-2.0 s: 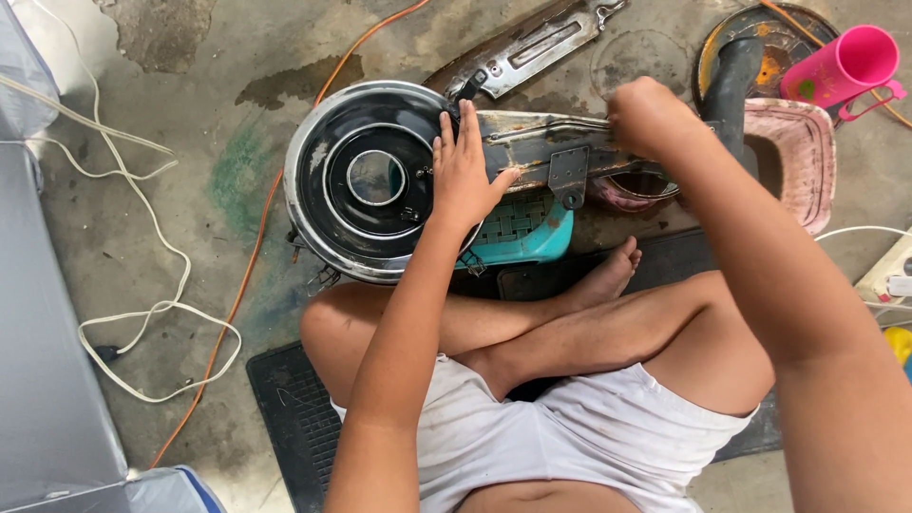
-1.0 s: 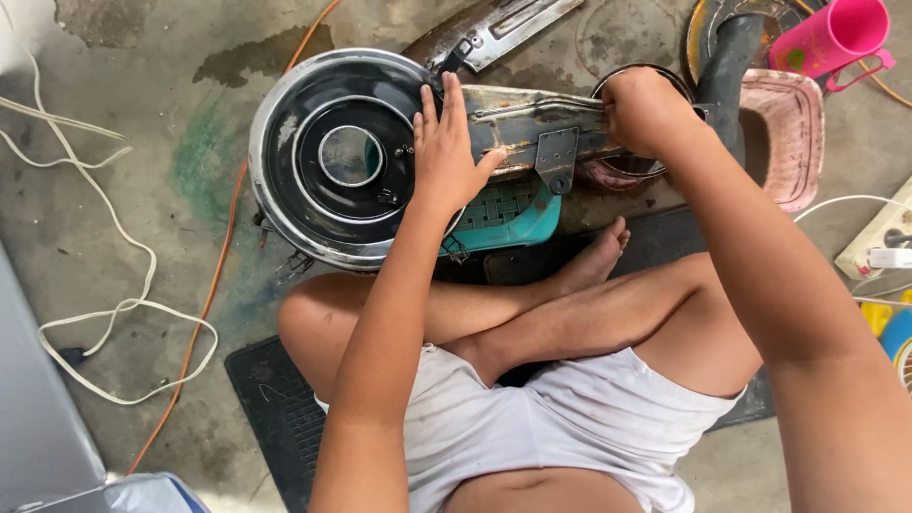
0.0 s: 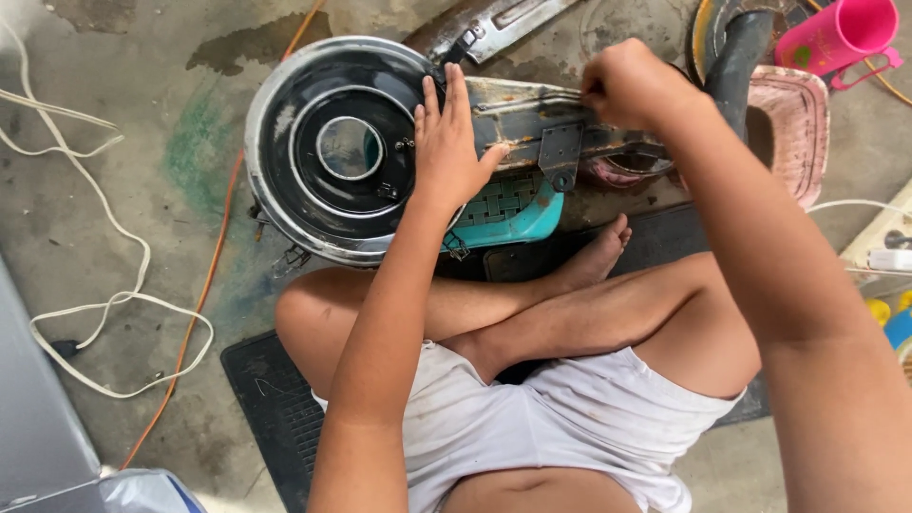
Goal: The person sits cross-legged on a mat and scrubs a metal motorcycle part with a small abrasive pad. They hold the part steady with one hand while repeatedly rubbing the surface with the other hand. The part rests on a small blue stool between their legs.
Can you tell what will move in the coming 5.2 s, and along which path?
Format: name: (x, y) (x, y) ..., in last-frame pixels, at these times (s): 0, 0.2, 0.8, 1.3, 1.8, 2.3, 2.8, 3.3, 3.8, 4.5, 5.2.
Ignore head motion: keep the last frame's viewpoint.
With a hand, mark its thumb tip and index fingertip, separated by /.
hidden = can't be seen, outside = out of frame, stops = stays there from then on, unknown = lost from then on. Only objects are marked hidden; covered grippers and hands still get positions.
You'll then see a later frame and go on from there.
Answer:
black metal housing with round pan and long duct: (475, 124) (475, 124) (473, 126) (475, 127) (477, 127) (477, 126) (477, 125) (477, 131) (478, 125) (478, 124) (495, 129)
right hand: (591, 95)/(589, 100) (537, 97)/(534, 101) (596, 90)/(587, 101) (595, 97)/(601, 113) (606, 102)/(591, 106) (505, 102)/(500, 119) (584, 89)/(575, 111) (492, 105)/(499, 118) (615, 110)/(602, 117) (624, 167)/(616, 136) (705, 176)/(715, 168)

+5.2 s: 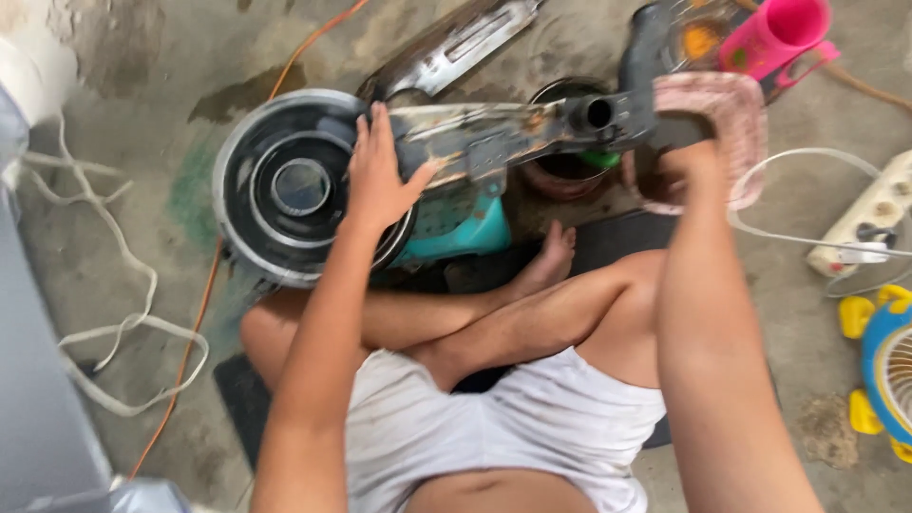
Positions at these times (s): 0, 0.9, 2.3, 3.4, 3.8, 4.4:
small reddish-brown abrasive pad: hidden (744, 69) (454, 158) (464, 151) (485, 125) (488, 128)
left hand: (431, 166)/(382, 106) (415, 227)/(390, 188) (414, 236)/(387, 194) stops
right hand: (656, 177)/(669, 168) (723, 66)/(743, 44) (443, 213)/(441, 190) (436, 216)/(444, 172) (464, 172)/(484, 118) (457, 189)/(479, 137)

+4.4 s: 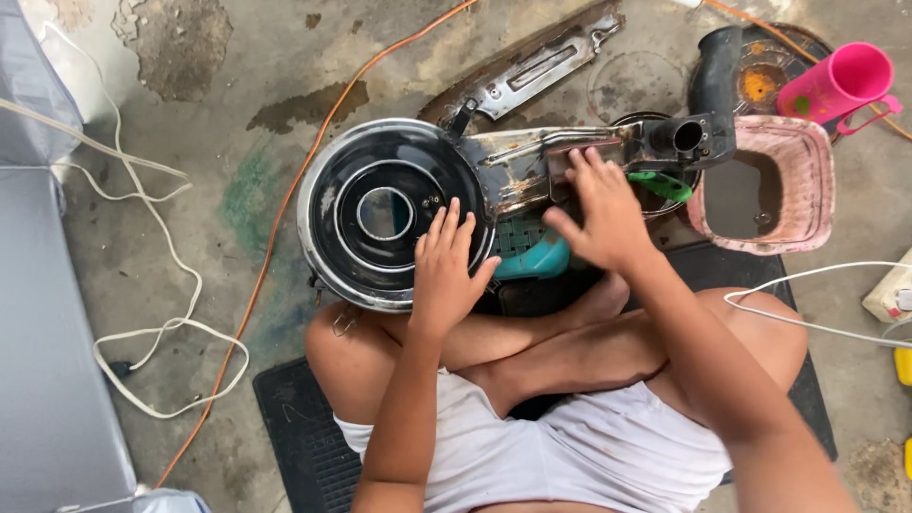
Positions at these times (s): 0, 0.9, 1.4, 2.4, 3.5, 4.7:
small reddish-brown abrasive pad: (581, 160) (550, 186) (551, 182) (558, 174) (567, 164) (554, 179)
right hand: (544, 217)/(569, 167) (535, 266)/(539, 213) (524, 264)/(537, 201) (552, 241)/(548, 202) (554, 228)/(549, 193) (561, 239)/(550, 181)

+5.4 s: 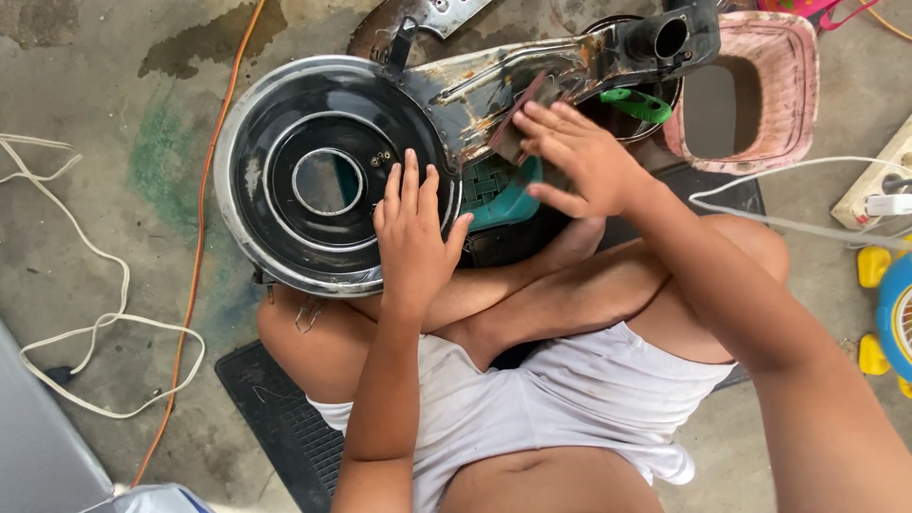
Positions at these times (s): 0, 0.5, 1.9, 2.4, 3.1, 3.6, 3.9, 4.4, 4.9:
small reddish-brown abrasive pad: (520, 120) (524, 116) (540, 90) (549, 74) (537, 84) (532, 100) (543, 84) (536, 95) (536, 115)
right hand: (523, 195)/(520, 149) (537, 189)/(523, 145) (537, 164)/(529, 111) (537, 144)/(537, 102) (524, 150)/(525, 116) (493, 174)/(509, 111) (496, 154)/(521, 91) (484, 156)/(513, 94) (496, 184)/(511, 127)

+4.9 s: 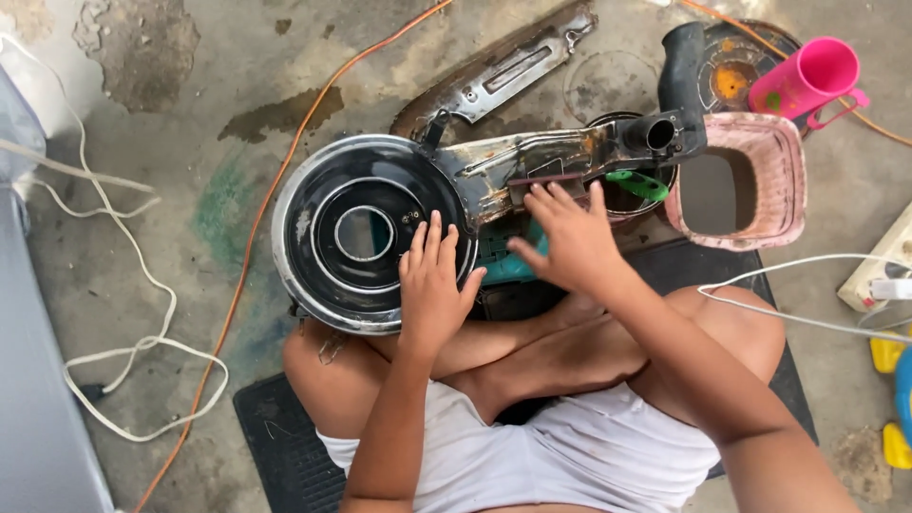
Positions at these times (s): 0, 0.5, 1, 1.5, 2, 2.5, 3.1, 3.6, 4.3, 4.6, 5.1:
small reddish-brown abrasive pad: (544, 188) (543, 182) (544, 173) (536, 171) (530, 178) (545, 161) (550, 153) (547, 158) (570, 168) (561, 164) (557, 155)
right hand: (508, 244)/(523, 197) (514, 233)/(524, 191) (508, 221)/(521, 182) (521, 216)/(522, 195) (528, 215)/(527, 208) (535, 197)/(537, 200) (536, 184)/(527, 170) (543, 190)/(519, 183) (529, 195)/(554, 167) (514, 199)/(544, 166) (520, 189)/(537, 160)

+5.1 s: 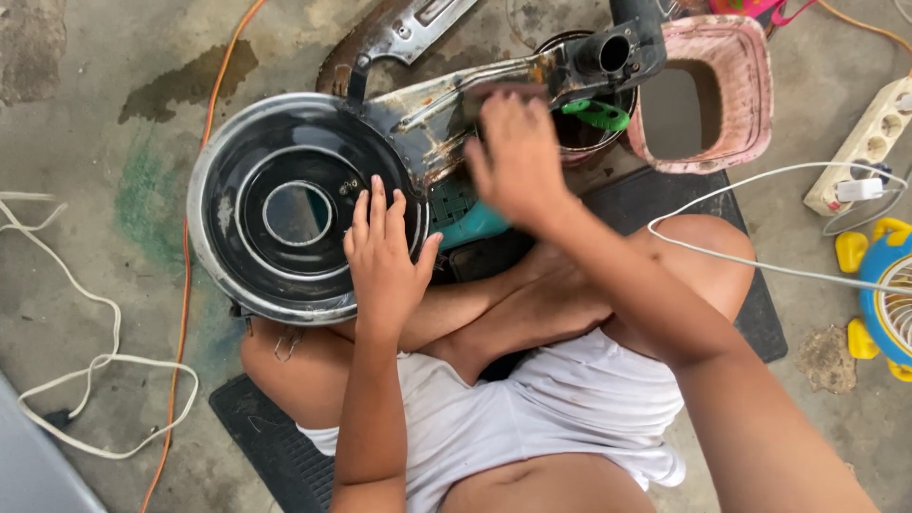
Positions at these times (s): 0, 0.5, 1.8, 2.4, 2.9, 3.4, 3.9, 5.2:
small reddish-brown abrasive pad: (503, 97) (507, 91) (515, 90) (509, 94) (510, 92) (506, 98) (509, 92) (522, 126)
right hand: (467, 141)/(482, 105) (473, 129)/(486, 97) (489, 124)/(499, 95) (473, 138)/(489, 102) (475, 142)/(494, 99) (475, 144)/(492, 102) (525, 116)/(514, 109) (523, 143)/(516, 132)

